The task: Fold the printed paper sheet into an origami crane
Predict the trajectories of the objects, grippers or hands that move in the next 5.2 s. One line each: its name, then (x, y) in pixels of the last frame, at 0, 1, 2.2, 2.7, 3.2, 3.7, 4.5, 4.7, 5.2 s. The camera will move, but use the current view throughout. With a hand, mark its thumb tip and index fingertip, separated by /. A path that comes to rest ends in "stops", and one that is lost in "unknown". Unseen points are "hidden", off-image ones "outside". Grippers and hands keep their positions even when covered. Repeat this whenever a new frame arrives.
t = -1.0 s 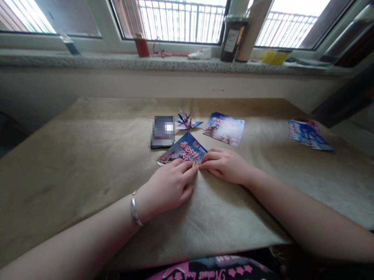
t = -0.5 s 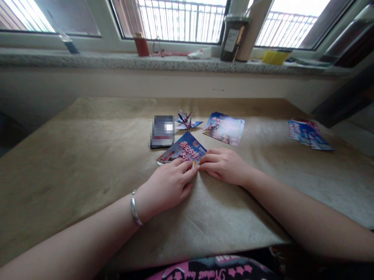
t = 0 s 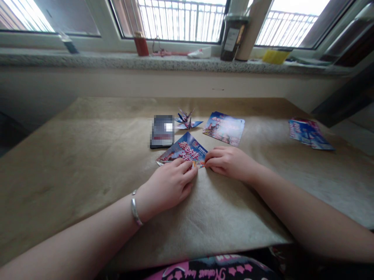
left hand: (193, 182)/(198, 171) (192, 181)/(197, 171) (192, 182)/(197, 171) (193, 185)/(197, 172) (194, 184)/(200, 169) (189, 176)/(191, 175) (185, 175)/(193, 176) (186, 174)/(197, 173) (187, 174)/(196, 170)
right hand: (210, 165)/(207, 169) (221, 160)/(219, 165) (225, 161)/(222, 165) (210, 170)/(203, 171) (206, 169)/(199, 171) (207, 168)/(200, 171) (208, 168)/(202, 170) (209, 167)/(204, 169) (204, 169)/(197, 171)

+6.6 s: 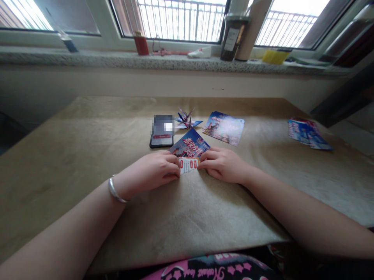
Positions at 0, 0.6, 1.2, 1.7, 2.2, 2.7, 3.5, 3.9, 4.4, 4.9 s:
folded printed paper sheet: (191, 151) (191, 150) (192, 152) (191, 152) (191, 151) (196, 154) (201, 165) (200, 158) (198, 157) (197, 156)
left hand: (179, 176)/(181, 179) (181, 176)/(188, 174) (179, 175)/(181, 178) (180, 174)/(186, 170) (182, 173)/(187, 169) (181, 175)/(193, 170) (178, 165)/(188, 164) (181, 170)/(195, 165) (185, 173)/(188, 172) (185, 177)/(189, 160)
right hand: (206, 167)/(196, 169) (204, 170)/(193, 170) (213, 164)/(206, 168) (219, 158)/(216, 164) (227, 155)/(223, 161) (211, 160)/(201, 158) (212, 157)/(207, 156) (214, 151)/(206, 144) (213, 154)/(206, 149) (208, 164)/(203, 155)

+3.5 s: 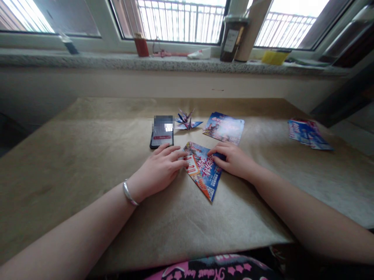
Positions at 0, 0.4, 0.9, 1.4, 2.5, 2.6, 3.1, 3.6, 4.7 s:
folded printed paper sheet: (203, 166) (202, 159) (199, 159) (198, 158) (202, 156) (203, 156) (209, 157) (208, 155) (209, 153)
left hand: (180, 166)/(190, 165) (184, 171)/(196, 166) (187, 174)/(190, 173) (187, 178)/(191, 161) (186, 172)/(191, 169) (186, 173)/(193, 168) (187, 188)/(198, 163) (188, 186)/(201, 165) (189, 183)/(199, 168)
right hand: (213, 158)/(208, 158) (215, 152)/(207, 146) (214, 155)/(207, 150) (210, 165)/(205, 156) (218, 170)/(213, 172) (219, 169)/(211, 169) (222, 160)/(212, 162) (215, 156)/(217, 157) (217, 153)/(219, 155)

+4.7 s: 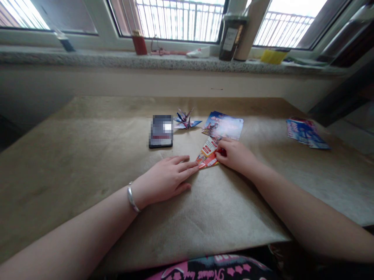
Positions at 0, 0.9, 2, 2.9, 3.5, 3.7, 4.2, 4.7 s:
folded printed paper sheet: (209, 153) (206, 153) (205, 153) (205, 154) (203, 154) (201, 152) stops
left hand: (189, 184)/(200, 168) (190, 182)/(202, 171) (190, 178)/(195, 174) (185, 176)/(188, 179) (187, 180)/(196, 171) (186, 183)/(195, 174) stops
right hand: (217, 153)/(219, 155) (203, 162)/(206, 163) (201, 162)/(205, 162) (201, 163)/(205, 164) (201, 168)/(202, 166) (203, 168)/(199, 168) stops

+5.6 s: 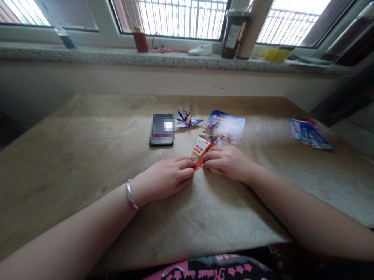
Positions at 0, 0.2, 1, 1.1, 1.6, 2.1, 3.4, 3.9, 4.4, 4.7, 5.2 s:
left hand: (189, 180)/(195, 177) (189, 180)/(193, 178) (188, 179)/(194, 177) (187, 179)/(193, 178) (184, 182)/(188, 184) (188, 177)/(198, 173) (187, 175)/(199, 170) stops

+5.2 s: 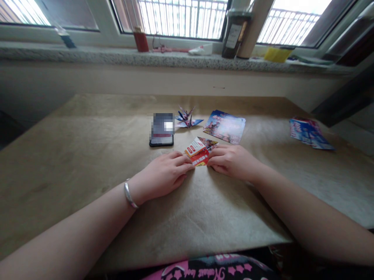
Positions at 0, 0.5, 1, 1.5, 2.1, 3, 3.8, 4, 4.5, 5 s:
folded printed paper sheet: (200, 152) (201, 152) (202, 152) (202, 151) (196, 153) (198, 162) (200, 161) stops
left hand: (186, 175)/(196, 169) (186, 174)/(196, 169) (185, 174)/(196, 169) (185, 175)/(196, 169) (184, 167)/(191, 158) (188, 178)/(199, 167) (188, 175)/(197, 166) (187, 175)/(195, 166) (185, 175)/(203, 171) (186, 174)/(195, 171)
right hand: (212, 163)/(208, 166) (218, 164)/(214, 167) (224, 162)/(220, 167) (221, 162)/(220, 163) (209, 163)/(202, 158) (204, 163)/(199, 148) (215, 153)/(215, 157) (215, 161)/(214, 161) (211, 170)/(204, 153) (212, 171)/(207, 155)

